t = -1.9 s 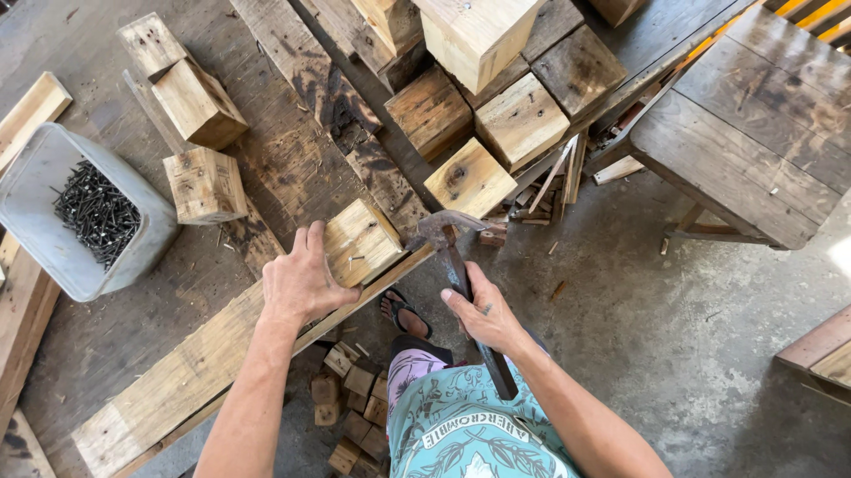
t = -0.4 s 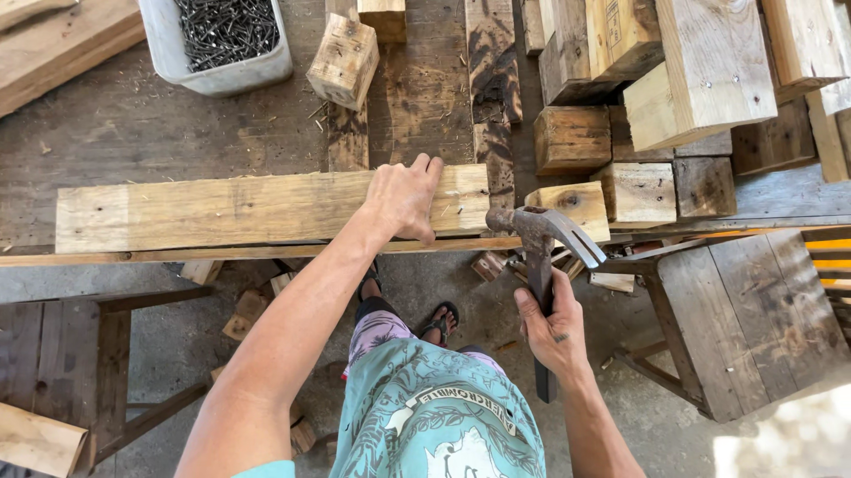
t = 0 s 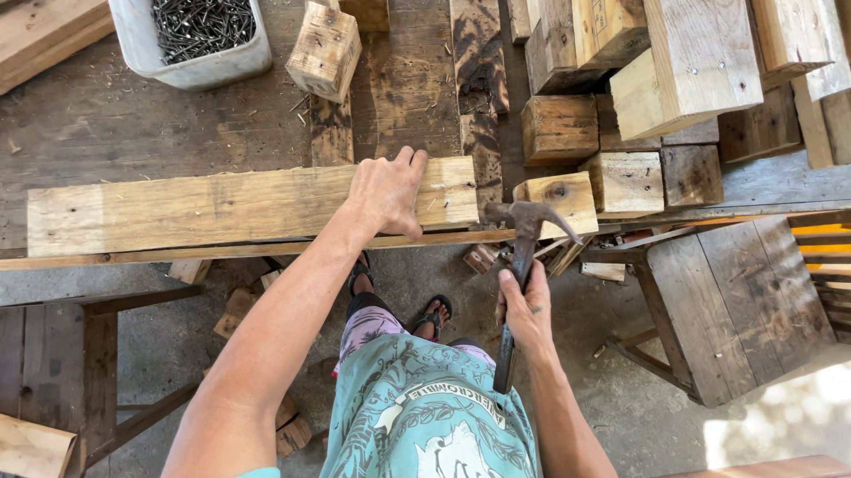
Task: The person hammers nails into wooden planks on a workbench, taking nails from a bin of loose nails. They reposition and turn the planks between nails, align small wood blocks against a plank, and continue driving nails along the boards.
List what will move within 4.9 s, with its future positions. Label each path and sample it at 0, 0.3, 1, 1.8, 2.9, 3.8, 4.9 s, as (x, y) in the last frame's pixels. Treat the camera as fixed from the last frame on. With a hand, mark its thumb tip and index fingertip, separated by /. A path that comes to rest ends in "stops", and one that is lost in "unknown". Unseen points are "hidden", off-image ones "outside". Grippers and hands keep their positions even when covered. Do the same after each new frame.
claw hammer: (521, 266) (517, 270) (523, 273) (534, 290) (508, 278) (537, 244) (567, 220)
long pale wooden plank: (253, 208) (254, 208) (251, 207) (251, 208) (273, 208) (222, 203) (214, 209)
left hand: (410, 237)/(414, 158) (409, 237)/(414, 157) (411, 239)/(416, 157) (410, 236)/(413, 160) (404, 246)/(403, 161) (426, 242)/(424, 154) (428, 233)/(426, 149)
right hand: (505, 274)/(510, 269) (501, 278)/(506, 275) (507, 281)/(511, 277) (517, 299)/(521, 289) (493, 293)/(499, 280) (528, 278)/(541, 267) (538, 254)/(553, 249)

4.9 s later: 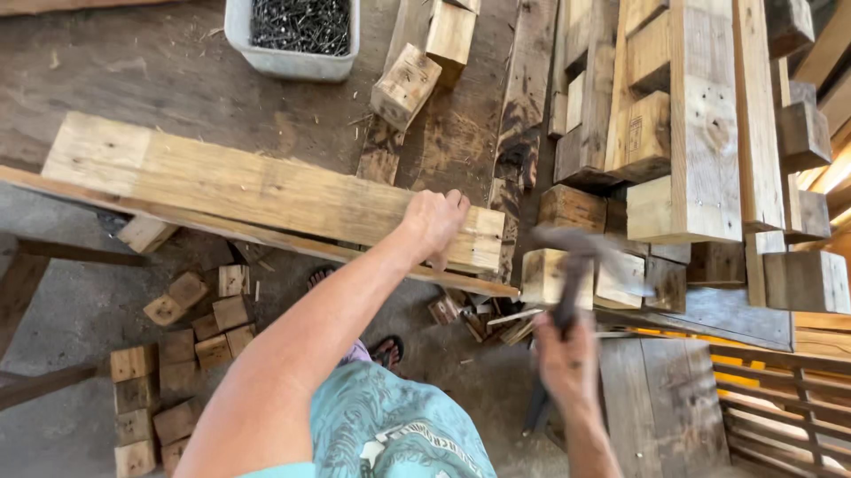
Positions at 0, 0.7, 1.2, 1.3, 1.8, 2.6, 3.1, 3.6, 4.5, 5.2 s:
claw hammer: (569, 299) (701, 428) (508, 306) (504, 309) (498, 309) (531, 297) (540, 294) (541, 266) (518, 203) (489, 234)
long pale wooden plank: (279, 195) (281, 196) (279, 204) (297, 210) (297, 210) (297, 210) (235, 194) (239, 182) (249, 185) (225, 173)
orange-tinted wood block: hidden hidden (116, 127) (116, 127) (116, 127) (116, 127) (116, 127) (136, 127) stops
left hand: (436, 276)/(456, 201) (437, 276)/(454, 200) (449, 262)/(460, 184) (462, 223)/(447, 171) (482, 210)/(485, 200) (43, 223)/(55, 215) (97, 161)/(92, 151) (126, 158)/(105, 167) (124, 160)/(105, 169) (114, 166)/(112, 154)
right hand: (538, 321)/(550, 321) (618, 377)/(628, 371) (489, 325)/(500, 325) (483, 324)/(493, 325) (479, 323)/(487, 319) (502, 300)/(507, 298) (506, 277)/(527, 276) (513, 253)/(523, 261) (506, 227)/(530, 195) (462, 243)/(480, 235)

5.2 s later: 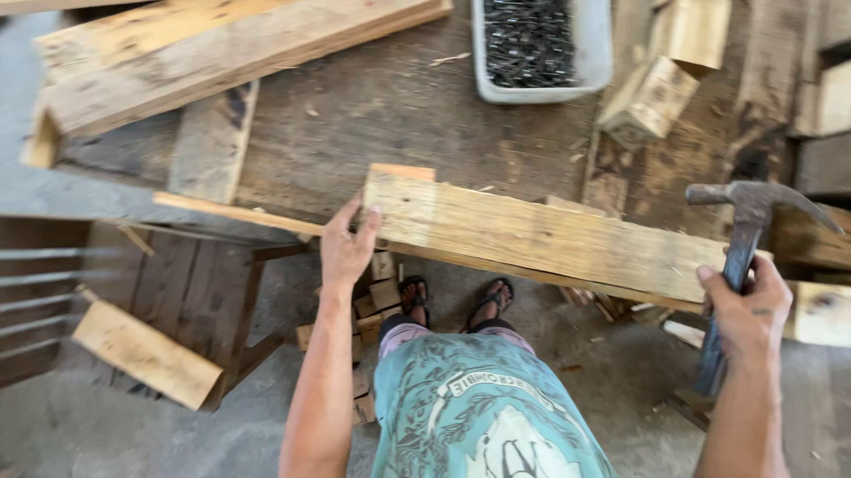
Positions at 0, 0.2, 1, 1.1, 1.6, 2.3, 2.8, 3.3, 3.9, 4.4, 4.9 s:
claw hammer: (738, 259) (628, 237) (573, 214) (571, 217) (572, 219) (587, 212) (604, 212) (595, 217) stops
long pale wooden plank: (558, 246) (563, 239) (543, 241) (542, 242) (549, 245) (565, 240) (537, 234) (534, 231) (568, 229) (534, 231) (536, 231)
orange-tinted wood block: (402, 174) (408, 171) hidden hidden hidden (382, 206) (392, 200) stops
left hand: (379, 207)/(364, 191) (380, 205)/(367, 181) (383, 242)/(388, 159) (382, 246)/(388, 164) (383, 250)/(388, 167) (416, 252)/(361, 206) (457, 237)/(376, 216) (447, 240)/(371, 218) (424, 249)/(385, 217) (386, 232)/(379, 220) (386, 231)/(379, 221)
right hand: (701, 267)/(720, 257) (597, 251)/(622, 236) (557, 237)/(584, 203) (556, 238)/(582, 203) (555, 238)/(584, 205) (573, 236)/(598, 203) (587, 233)/(612, 210) (579, 236)/(605, 205) stops

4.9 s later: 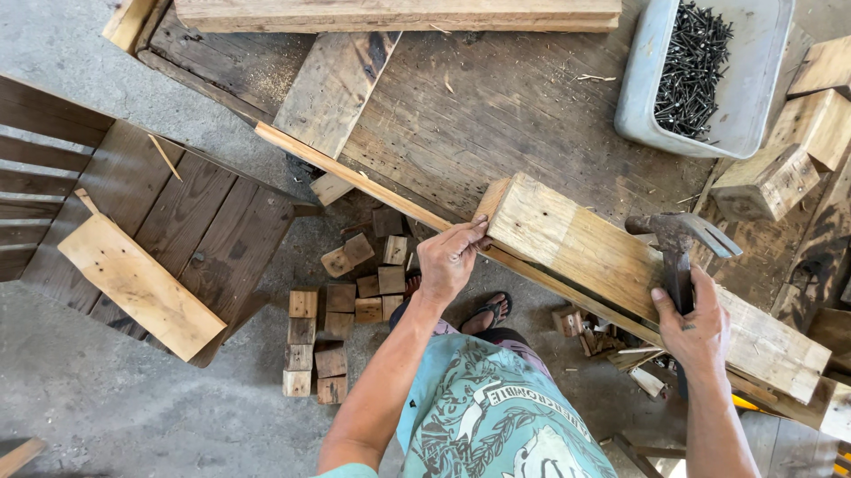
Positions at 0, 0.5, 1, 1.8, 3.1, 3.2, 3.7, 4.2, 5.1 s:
claw hammer: (678, 275) (677, 273) (681, 272) (643, 324) (583, 301) (583, 302) (760, 360) (667, 310) (564, 293)
long pale wooden plank: (654, 283) (658, 282) (656, 281) (673, 299) (673, 299) (673, 299) (661, 295) (675, 295) (681, 298)
left hand: (486, 236)/(485, 225) (483, 235)/(484, 224) (422, 253)/(421, 245) (531, 222)/(536, 211) (507, 201)/(520, 170) (514, 184)/(509, 155) (517, 186)/(502, 174) (518, 190)/(505, 177) (524, 184)/(509, 168)
right hand: (657, 291)/(690, 269) (656, 291)/(689, 272) (658, 287)/(692, 265) (618, 344)/(636, 320) (566, 325)/(600, 288) (565, 326)/(597, 290) (693, 375)/(728, 344) (624, 342)/(646, 328) (552, 307)/(570, 294)

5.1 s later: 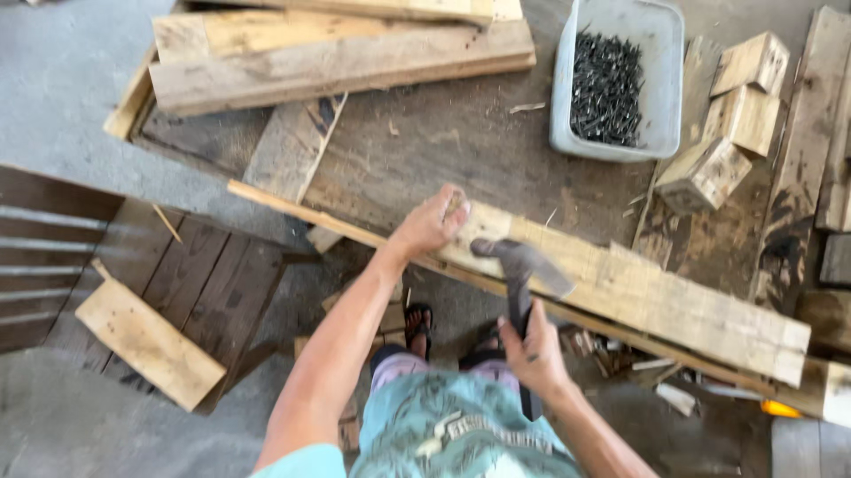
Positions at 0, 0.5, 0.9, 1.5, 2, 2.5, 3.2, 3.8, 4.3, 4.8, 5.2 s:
claw hammer: (520, 303) (515, 294) (599, 314) (627, 360) (610, 314) (653, 307) (723, 295) (696, 305) (694, 304) (711, 297) (656, 277)
long pale wooden plank: (622, 292) (618, 293) (621, 294) (648, 284) (648, 284) (648, 284) (634, 284) (629, 292) (626, 302) (638, 296) (638, 296)
dark steel nail: hidden hidden hidden hidden hidden hidden (430, 189) (432, 193) (475, 212) (466, 212) (473, 214)
few spare dark nails: (449, 207) (448, 204) (447, 203) (565, 147) hidden hidden (412, 205) (418, 207) (451, 218) stops
left hand: (471, 207)/(462, 195) (474, 195)/(466, 185) (472, 200)/(466, 190) (577, 155)/(575, 146) (583, 107)/(576, 111) (489, 166)/(492, 162) (433, 198)/(428, 198) (436, 199)/(430, 202) (471, 222)/(470, 214) stops
right hand: (510, 317)/(527, 303) (500, 323)/(520, 309) (569, 333)/(583, 325) (609, 386)/(615, 372) (587, 337)/(591, 315) unknown

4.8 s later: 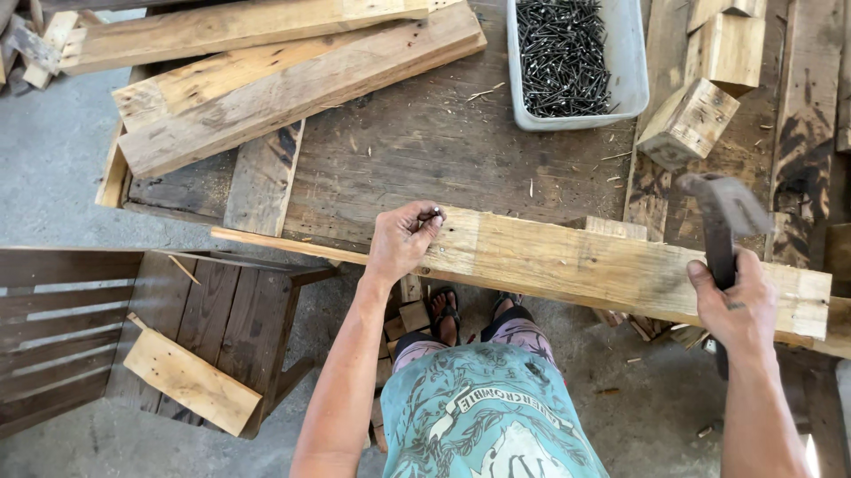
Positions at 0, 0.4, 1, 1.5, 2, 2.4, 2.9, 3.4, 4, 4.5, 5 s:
claw hammer: (719, 250) (623, 250) (581, 246) (540, 261) (540, 274) (721, 268) (715, 275) (752, 273) (531, 274) (653, 302) (637, 285)
long pale wooden plank: (618, 271) (618, 271) (618, 271) (618, 271) (609, 268) (599, 263) (594, 258) (589, 264) (598, 261) (594, 255) (596, 252)
left hand: (439, 219)/(439, 212) (442, 222)/(443, 212) (446, 224)/(446, 213) (437, 217)/(442, 200) (433, 191)/(434, 208) (431, 187)/(435, 194) (433, 183)/(436, 185) (435, 181)/(438, 181) (439, 180)/(443, 181) (439, 178)/(443, 179) (431, 184)/(428, 184)
right hand: (695, 262)/(718, 250) (600, 294)/(599, 269) (537, 273)/(562, 261) (534, 282)/(555, 276) (531, 293)/(552, 288) (580, 277)/(599, 257) (566, 277)/(577, 269) (626, 292)/(644, 267) (512, 287)/(530, 269) (548, 281)/(571, 262) (608, 312)/(615, 308)

